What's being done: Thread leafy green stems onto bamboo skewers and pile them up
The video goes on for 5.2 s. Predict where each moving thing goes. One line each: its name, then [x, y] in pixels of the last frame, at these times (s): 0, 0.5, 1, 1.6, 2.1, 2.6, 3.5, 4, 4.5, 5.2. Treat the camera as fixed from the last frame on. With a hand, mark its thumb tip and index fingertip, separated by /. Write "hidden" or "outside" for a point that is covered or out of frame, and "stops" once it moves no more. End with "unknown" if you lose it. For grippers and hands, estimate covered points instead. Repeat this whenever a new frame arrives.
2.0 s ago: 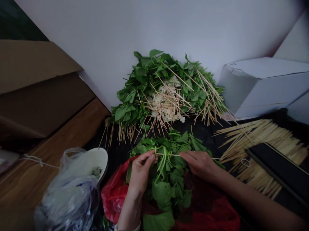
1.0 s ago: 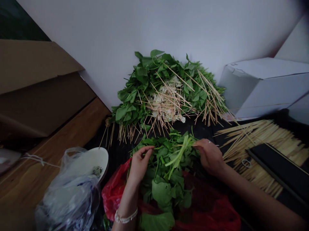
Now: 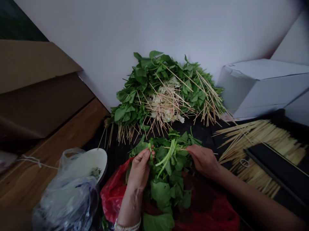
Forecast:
bamboo skewer with greens: [184, 150] [180, 153] [180, 153] [182, 152] [193, 134] [193, 134] [192, 138] [195, 137] [186, 156] [183, 159]
leafy green stem: [151, 153] [155, 151] [156, 153] [160, 155] hidden hidden hidden hidden hidden hidden
large green leaf: [158, 222] [158, 222] [158, 222] [158, 222] [160, 221] [145, 153] hidden hidden hidden hidden
left hand: [151, 151]/[152, 148] [155, 153]/[154, 150] [157, 155]/[156, 151] [156, 153]/[156, 150] [155, 221]/[162, 187] [149, 162]/[148, 154] [159, 164]/[163, 160] [150, 152]/[148, 149] [155, 158]/[153, 152] [152, 148]/[152, 143]
right hand: [192, 153]/[185, 152] [188, 157]/[181, 155] [188, 157]/[180, 155] [190, 155]/[182, 153] [200, 141]/[194, 139] [199, 142]/[193, 139] [197, 143]/[192, 141] [199, 143]/[195, 144] [192, 158]/[187, 159] [190, 161]/[185, 163]

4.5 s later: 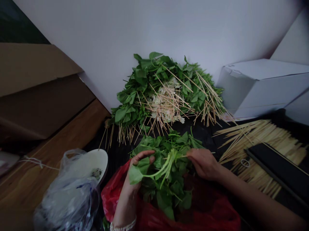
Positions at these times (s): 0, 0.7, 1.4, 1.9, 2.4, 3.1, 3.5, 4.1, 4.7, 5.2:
bamboo skewer with greens: [185, 156] [183, 159] [183, 158] [181, 154] [181, 154] [181, 155] [180, 156] [170, 144] [159, 151] [134, 129]
leafy green stem: hidden [148, 147] [145, 149] [154, 152] [156, 152] [157, 153] [159, 155] hidden hidden hidden
left hand: [155, 158]/[153, 153] [152, 148]/[153, 144] [145, 149]/[141, 145] [154, 153]/[156, 152] [155, 154]/[157, 152] [158, 155]/[157, 152] [160, 157]/[160, 153] [147, 149]/[145, 142] [179, 158]/[181, 150] [143, 129]/[146, 135]
right hand: [192, 158]/[187, 159] [190, 162]/[184, 163] [191, 159]/[184, 160] [191, 157]/[182, 154] [190, 157]/[182, 154] [191, 158]/[181, 155] [190, 159]/[180, 156] [192, 150]/[184, 147] [189, 158]/[182, 156] [185, 160]/[179, 152]

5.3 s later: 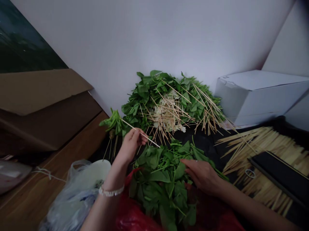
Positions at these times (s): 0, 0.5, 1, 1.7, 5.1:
bamboo skewer with greens: [133, 128] [132, 106] [136, 108] hidden hidden
left hand: [142, 128]/[143, 133] [139, 104]/[138, 105] [142, 117]/[137, 111] [172, 191]/[176, 186] [184, 188]/[185, 186]
right hand: [187, 170]/[181, 162] [187, 170]/[181, 165] [191, 158]/[187, 155] [191, 158]/[185, 150] [201, 150]/[191, 143]

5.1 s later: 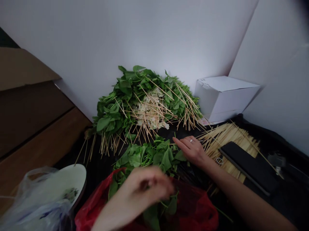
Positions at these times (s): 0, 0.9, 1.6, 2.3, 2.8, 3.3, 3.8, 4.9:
bamboo skewer with greens: hidden [190, 143] [177, 156] [176, 155] [176, 155] [174, 156] [175, 156] [176, 159]
broad green leaf with stem: hidden [146, 154] [149, 154] [149, 157] [150, 158] [147, 160] [148, 160] [148, 163]
left hand: [165, 181]/[166, 179] [145, 155]/[145, 149] [148, 153]/[147, 150] [147, 152]/[147, 150] [149, 154]/[149, 152] [147, 154]/[147, 150] [148, 155]/[148, 151] [150, 156]/[148, 154]
right hand: [182, 145]/[173, 139] [179, 143]/[170, 141] [163, 157]/[157, 151] [164, 157]/[159, 150] [164, 157]/[159, 150] [164, 157]/[159, 150] [163, 158]/[158, 151] [164, 162]/[157, 154]

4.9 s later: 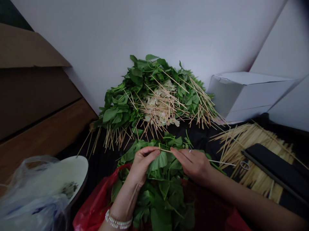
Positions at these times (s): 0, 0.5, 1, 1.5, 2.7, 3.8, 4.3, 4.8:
bamboo skewer with greens: [194, 157] [194, 158] [191, 142] [191, 139] [188, 150] [191, 140] [188, 144] [193, 139]
broad green leaf with stem: [159, 159] [168, 164] [176, 158] [183, 156] [170, 161] hidden hidden hidden
broad green leaf with stem: hidden hidden hidden [146, 142] [148, 147] [180, 151] [174, 154] [182, 147]
left hand: [162, 151]/[159, 149] [170, 156]/[168, 154] [147, 141]/[149, 139] [145, 146]/[143, 148] [153, 146]/[145, 134] [133, 146]/[134, 141] [130, 143]/[130, 139] [138, 141]/[141, 143]
right hand: [179, 159]/[170, 150] [176, 163]/[169, 152] [188, 146]/[179, 143] [190, 144]/[183, 141] [180, 153]/[173, 149] [190, 149]/[181, 144] [189, 150]/[179, 146] [192, 145]/[184, 139]

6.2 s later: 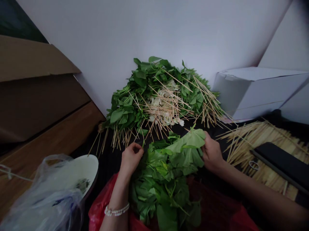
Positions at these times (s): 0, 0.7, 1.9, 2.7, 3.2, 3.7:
bamboo skewer with greens: [199, 136] [189, 151] [190, 152] [189, 154] [191, 142] [191, 143]
broad green leaf with stem: [188, 141] [169, 155] [168, 155] [170, 155] [178, 144] [177, 144]
leafy green stem: [143, 148] [155, 149] [156, 150] [164, 152] [173, 142] [172, 143]
left hand: [142, 150]/[143, 150] [158, 148]/[157, 144] [158, 147]/[157, 145] [168, 152]/[167, 153] [142, 153]/[141, 157] [143, 146]/[141, 145]
right hand: [199, 141]/[194, 141] [185, 153]/[176, 150] [185, 153]/[176, 148] [183, 157]/[174, 152] [190, 146]/[183, 145] [190, 146]/[183, 144]

